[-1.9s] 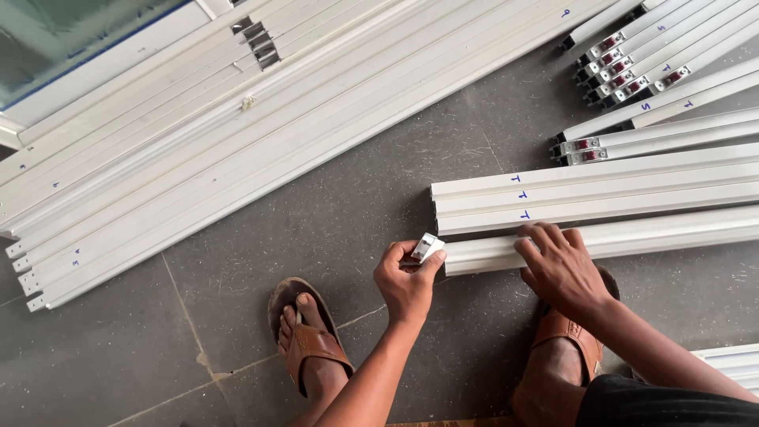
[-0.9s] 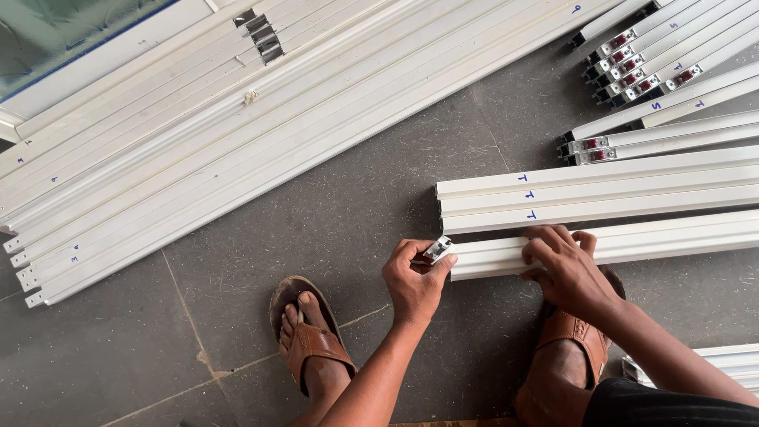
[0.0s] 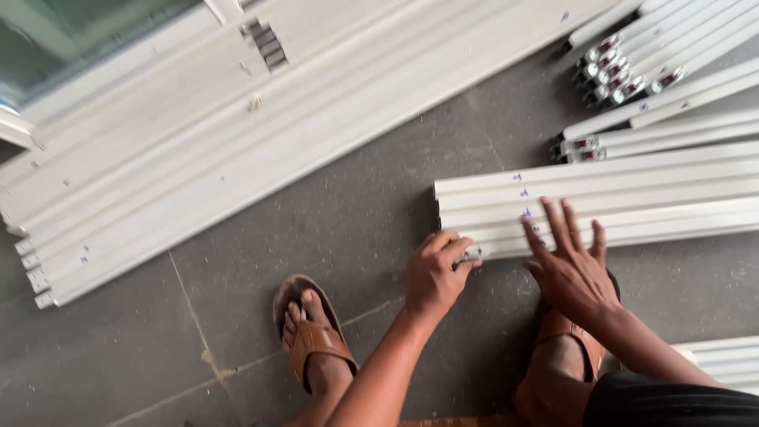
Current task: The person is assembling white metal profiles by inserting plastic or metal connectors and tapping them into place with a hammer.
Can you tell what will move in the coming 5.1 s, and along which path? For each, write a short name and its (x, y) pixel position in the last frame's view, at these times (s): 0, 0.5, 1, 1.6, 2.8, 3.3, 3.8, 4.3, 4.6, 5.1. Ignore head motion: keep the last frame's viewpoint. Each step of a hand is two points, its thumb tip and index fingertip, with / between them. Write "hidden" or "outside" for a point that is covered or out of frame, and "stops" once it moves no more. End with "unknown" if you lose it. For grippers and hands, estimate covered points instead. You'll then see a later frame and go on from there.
small metal connector bracket: (470, 255) (473, 254) (471, 248) (472, 249) (467, 237) (469, 239) (472, 239) (477, 237) stops
wooden-handled hammer: hidden hidden hidden hidden outside (752, 375) (645, 313) (581, 276) (572, 281) (572, 281)
pair of white profiles marked S: (612, 229) (642, 229) (678, 225) (657, 220) stops
white profile marked T: (605, 204) (605, 204) (605, 204) (647, 200) (643, 190) stops
left hand: (477, 260)/(471, 240) (472, 257)/(477, 237) (475, 256)/(476, 238) (476, 252)/(475, 235) (470, 245)/(468, 225) (474, 245)/(471, 224) (473, 246)/(473, 227) (475, 247)/(473, 227) stops

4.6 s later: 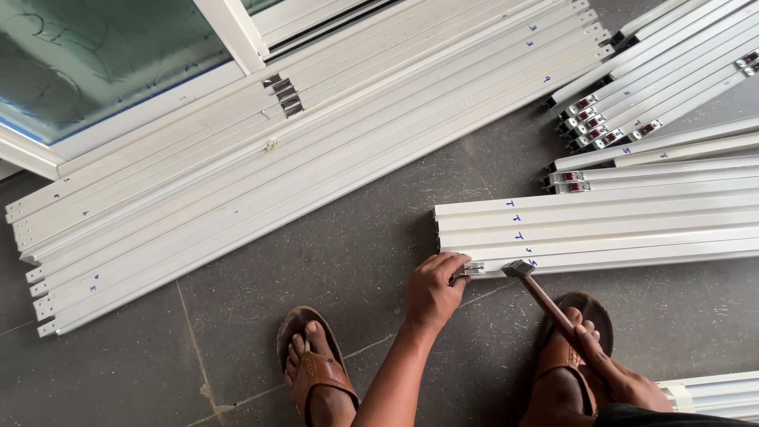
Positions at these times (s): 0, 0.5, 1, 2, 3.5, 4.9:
small metal connector bracket: (471, 269) (466, 270) (466, 270) (464, 273) (463, 273) (459, 259)
wooden-handled hammer: (555, 311) (555, 311) (554, 314) (577, 312) (544, 290) (540, 306)
left hand: (465, 277)/(467, 257) (467, 277)/(465, 258) (467, 276)/(465, 260) (465, 278)/(464, 263) (462, 279)/(461, 265) (461, 262)/(459, 247)
right hand: (604, 372)/(606, 319) (642, 368)/(641, 309) (604, 382)/(603, 325) (593, 357)/(598, 342) (559, 321)/(576, 323) (558, 338)/(565, 316)

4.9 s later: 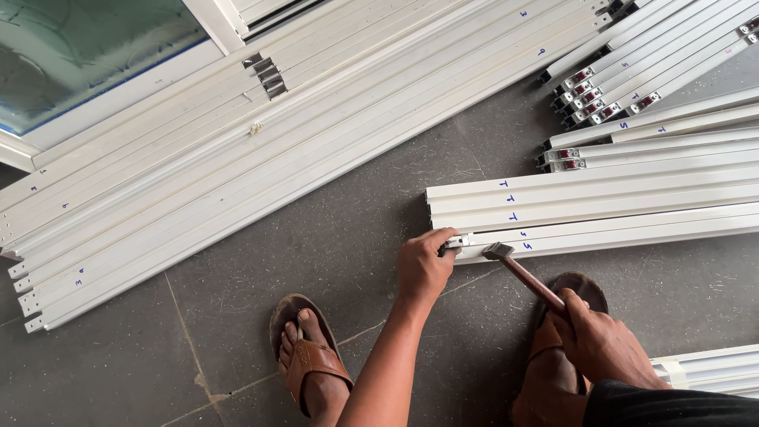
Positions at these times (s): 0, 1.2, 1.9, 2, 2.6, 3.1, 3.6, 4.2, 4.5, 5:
small metal connector bracket: (455, 242) (456, 243) (456, 242) (455, 242) (457, 243) (454, 245) (457, 245) (460, 240) (441, 215) (450, 219)
wooden-handled hammer: (538, 288) (537, 288) (537, 288) (537, 289) (540, 266) stops
left hand: (457, 245)/(455, 230) (452, 248)/(459, 231) (456, 248)/(460, 230) (455, 247)/(459, 231) (459, 249)/(462, 231) (457, 253)/(459, 232) (460, 252)/(460, 234) (460, 246)/(461, 228) (445, 226)/(438, 211) (442, 225)/(442, 207)
right hand: (556, 319)/(563, 297) (554, 320)/(563, 301) (553, 320)/(564, 307) (553, 318)/(564, 300) (560, 297)/(577, 299) stops

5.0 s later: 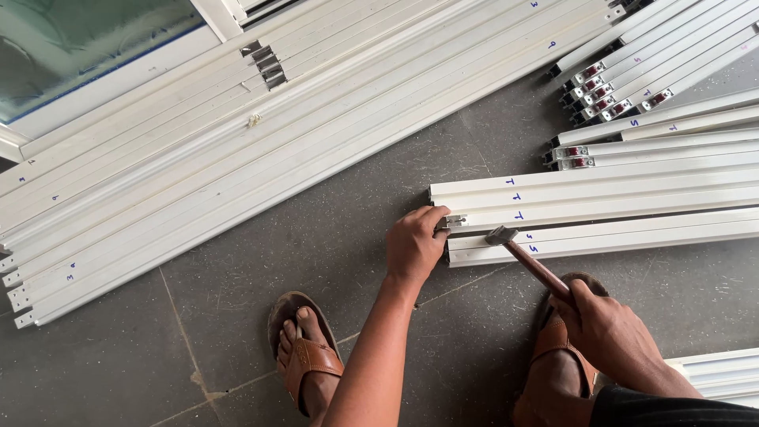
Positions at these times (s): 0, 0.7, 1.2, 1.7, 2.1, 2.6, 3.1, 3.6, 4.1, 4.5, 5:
small metal connector bracket: (452, 222) (450, 223) (451, 222) (448, 222) (444, 222) (443, 222) (448, 203) stops
wooden-handled hammer: (541, 272) (541, 272) (541, 249) (530, 247) (516, 251) (536, 250) (533, 255) (533, 257) (535, 259) (534, 258) (532, 235)
left hand: (443, 228)/(444, 210) (443, 228)/(445, 213) (445, 228)/(446, 212) (444, 227)/(445, 212) (445, 228)/(445, 213) (448, 227)/(444, 212) (449, 212)/(443, 188) (445, 216)/(444, 199) stops
right hand: (558, 301)/(576, 310) (559, 301)/(573, 305) (551, 271)/(564, 268) (536, 268)/(557, 275) (521, 272)/(539, 271) (543, 271)/(563, 281) (540, 277)/(556, 281) (539, 283)/(557, 288) (540, 281)/(558, 287) (539, 281)/(558, 285) (536, 256)/(559, 264)

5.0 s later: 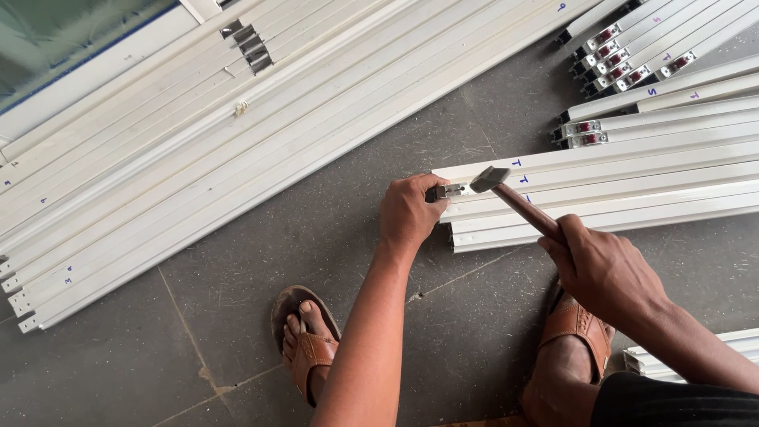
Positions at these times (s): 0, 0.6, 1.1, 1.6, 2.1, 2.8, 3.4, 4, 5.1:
small metal connector bracket: (449, 191) (446, 192) (449, 194) (431, 156) (446, 169) (446, 170) (447, 171) (446, 171) (407, 153)
wooden-handled hammer: (541, 219) (534, 212) (536, 217) (532, 224) (533, 225) (533, 224) (535, 211) (533, 193) (671, 306)
left hand: (447, 199)/(445, 185) (447, 200)/(444, 186) (449, 203)/(444, 186) (435, 172)/(429, 146) (441, 178)/(443, 159) (438, 177)/(439, 169) (440, 178)/(440, 170) (442, 179)/(440, 167) (414, 165)/(399, 154)
right hand: (545, 241)/(570, 249) (541, 232)/(564, 245) (539, 238)/(559, 248) (536, 246)/(556, 254) (537, 248)/(554, 255) (536, 247)/(553, 253) (538, 230)/(558, 241) (529, 211)/(544, 219) (682, 318)/(686, 327)

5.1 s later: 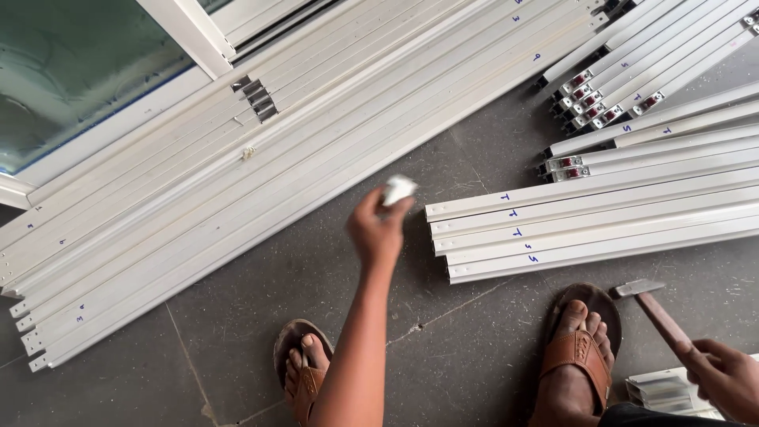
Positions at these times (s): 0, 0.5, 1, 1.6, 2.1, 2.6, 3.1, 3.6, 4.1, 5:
small metal connector bracket: (398, 190) (378, 261) stops
wooden-handled hammer: (671, 332) hidden hidden hidden hidden (681, 344) (681, 344) (681, 344) (681, 344) hidden
pair of white profiles marked S: (617, 240) (617, 240) (618, 256) (628, 258) (618, 271) (618, 271) (618, 271) (618, 271) (618, 271) (617, 253)
white profile marked T: (604, 221) (604, 221) (604, 221) (604, 221) (604, 221) (605, 241) (609, 241) (605, 247) (605, 247) (610, 234)
white profile marked T: (600, 202) (600, 202) (600, 202) (600, 202) (600, 202) (601, 224) (606, 226) (602, 234) (602, 234) (607, 219)
white profile marked T: (596, 185) (596, 185) (596, 185) (596, 185) (596, 185) (596, 185) (596, 185) (598, 206) (596, 209) (603, 203)
left hand: (407, 199)/(392, 189) (396, 268)/(366, 260) (470, 311)/(450, 273) (461, 270)/(457, 295) (443, 262)/(420, 231) (459, 279)/(435, 242) (445, 236)/(424, 256) (444, 228)/(427, 205) (427, 203)/(423, 218) (486, 316)/(474, 211)
right hand: (682, 345)/(688, 353) (586, 296)/(588, 249) (559, 279)/(548, 241) (561, 300)/(544, 244) (561, 280)/(557, 253) (570, 260)/(562, 207) (583, 242)/(573, 213) (580, 228)/(581, 204) (579, 214)/(575, 186) (571, 301)/(560, 219)

